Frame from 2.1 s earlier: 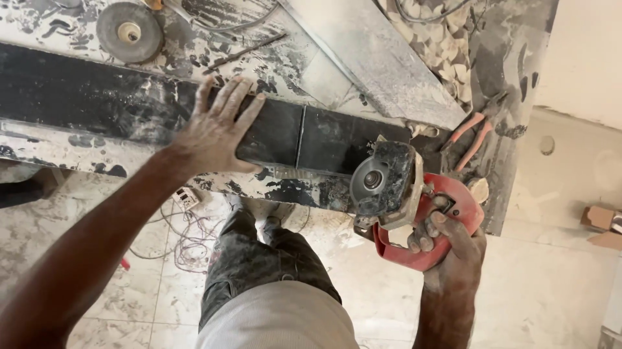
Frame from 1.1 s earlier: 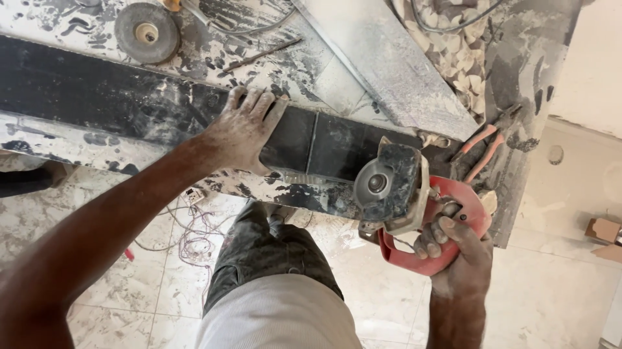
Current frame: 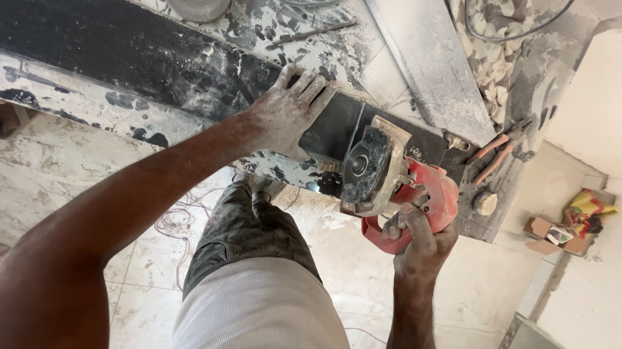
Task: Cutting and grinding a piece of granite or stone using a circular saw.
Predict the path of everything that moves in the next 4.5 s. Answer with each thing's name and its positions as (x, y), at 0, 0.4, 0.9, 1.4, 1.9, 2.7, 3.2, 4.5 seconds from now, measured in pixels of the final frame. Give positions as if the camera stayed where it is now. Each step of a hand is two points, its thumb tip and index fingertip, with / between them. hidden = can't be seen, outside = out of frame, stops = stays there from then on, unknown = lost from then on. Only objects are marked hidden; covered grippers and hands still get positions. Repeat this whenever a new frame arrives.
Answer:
red circular saw: (397, 186) (390, 182) (392, 169) (401, 136) (403, 129) (471, 196) (486, 212) (506, 190)
left hand: (300, 165)/(327, 85) (303, 163)/(330, 84) (303, 161)/(330, 82) (298, 161)/(327, 81) (297, 161)/(325, 80) (305, 162)/(324, 78) (304, 160)/(322, 77) (320, 105)/(317, 67)
right hand: (410, 209)/(417, 198) (400, 205)/(406, 196) (400, 190)/(404, 182) (411, 148)/(414, 138) (413, 140)/(418, 133) (517, 217)/(504, 210) (557, 223)/(525, 204) (590, 210)/(547, 197)

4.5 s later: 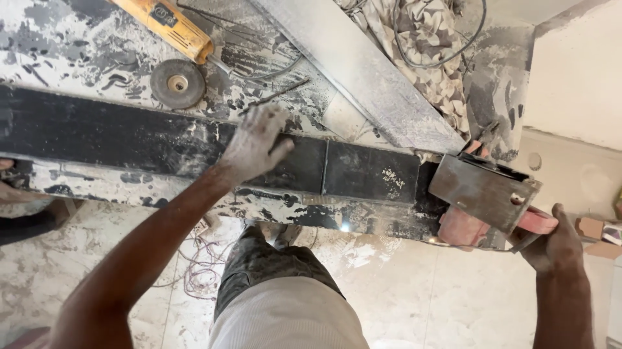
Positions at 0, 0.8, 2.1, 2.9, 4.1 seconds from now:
red circular saw: (484, 199) (485, 190) (549, 149) stops
short granite offcut: (371, 173) (371, 173) (383, 195) (371, 204) (375, 164)
left hand: (290, 144)/(283, 112) (254, 121)/(254, 108) (349, 233)/(365, 168) (366, 213)/(345, 194) (368, 141)/(339, 129)
right hand: (562, 209)/(522, 202) (569, 194)/(546, 187) (400, 241)/(411, 225) (361, 237)/(371, 218) (344, 221)/(365, 185)

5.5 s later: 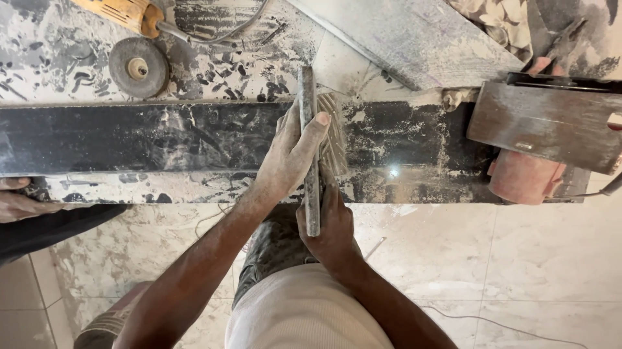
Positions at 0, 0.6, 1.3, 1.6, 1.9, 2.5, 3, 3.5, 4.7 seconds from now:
short granite offcut: (309, 152) (312, 149) (307, 145) (308, 142) (310, 141) (312, 105) (314, 125) (319, 148) (331, 154)
left hand: (323, 116)/(304, 93) (326, 116)/(306, 89) (320, 110)/(306, 89) (320, 109)/(302, 85) (323, 107)/(306, 83) (315, 174)/(319, 161) (327, 176)/(338, 149) (248, 82)/(254, 46) (281, 143)/(287, 133)
right hand: (304, 203)/(327, 170) (304, 200)/(328, 167) (301, 202)/(325, 158) (303, 201)/(328, 158) (303, 199)/(329, 157) (297, 199)/(311, 189) (309, 196)/(332, 175) (312, 199)/(328, 170) (318, 200)/(329, 182)

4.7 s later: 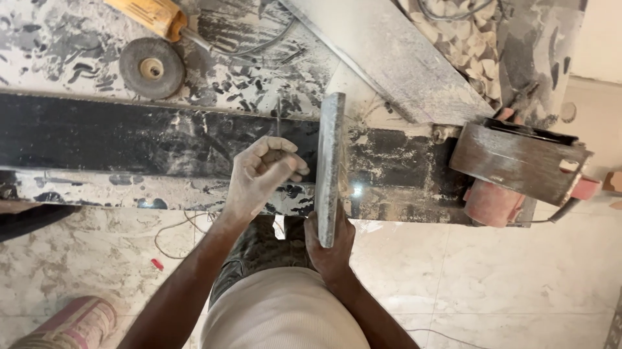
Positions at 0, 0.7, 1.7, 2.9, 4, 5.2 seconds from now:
short granite offcut: (329, 170) (337, 170) (331, 173) (335, 167) (330, 156) (328, 156)
thin metal scribing rod: (279, 124) hidden hidden hidden hidden (301, 176)
left hand: (287, 160)/(293, 150) (278, 80)/(277, 85) (305, 133)/(309, 124) (311, 132)/(311, 126) (315, 152)/(315, 142) (312, 150)/(312, 137)
right hand: (316, 214)/(328, 197) (317, 215)/(318, 213) (312, 216)/(315, 222) (310, 214)/(319, 203) (316, 206)/(329, 185) (318, 207)/(330, 181)

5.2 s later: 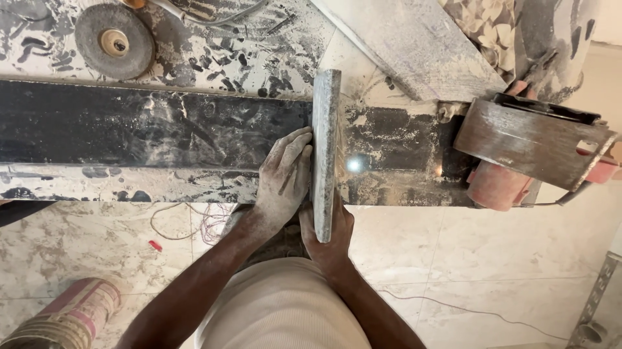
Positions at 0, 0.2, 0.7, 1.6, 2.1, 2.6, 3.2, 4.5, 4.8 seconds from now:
short granite offcut: (326, 155) (327, 154) (329, 154) (334, 154) (338, 152) (339, 150) (337, 150) (421, 67) (395, 73)
thin metal scribing rod: (294, 178) (292, 182) (281, 152) (303, 145) (300, 142) (303, 169) (299, 203) (275, 37) (275, 37)
left hand: (307, 150)/(308, 136) (309, 152)/(311, 137) (308, 130)/(308, 121) (318, 122)/(319, 109) (319, 120)/(319, 109) (319, 144)/(319, 134) (311, 194)/(314, 174) (325, 165)/(308, 99) (347, 216)/(338, 146)
right hand: (313, 208)/(326, 181) (312, 209)/(326, 179) (311, 204)/(325, 186) (312, 205)/(319, 204) (316, 202)/(318, 210) (316, 203)/(326, 192) (318, 205)/(326, 188) (441, 118)/(434, 129) (462, 156)/(451, 168)

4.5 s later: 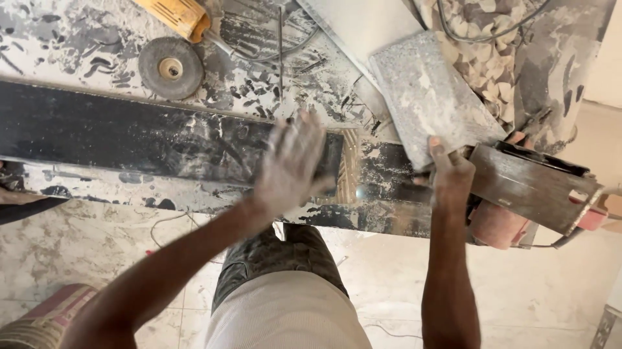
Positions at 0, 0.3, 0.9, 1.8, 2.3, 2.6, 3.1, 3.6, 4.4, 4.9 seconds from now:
red circular saw: (527, 194) (527, 194) (527, 194) (493, 240) (437, 240) (403, 238) (366, 183) (363, 168) stops
short granite offcut: (420, 99) (391, 101) stops
left hand: (334, 183)/(319, 123) (353, 231)/(345, 166) (259, 89)/(224, 50) (260, 209)/(261, 130) (262, 211)/(261, 133) (266, 210)/(265, 130) (264, 210)/(266, 132) (263, 211)/(264, 132) (266, 208)/(269, 130) (267, 208)/(270, 130)
right hand: (438, 143)/(432, 153) (458, 177)/(448, 187) unknown

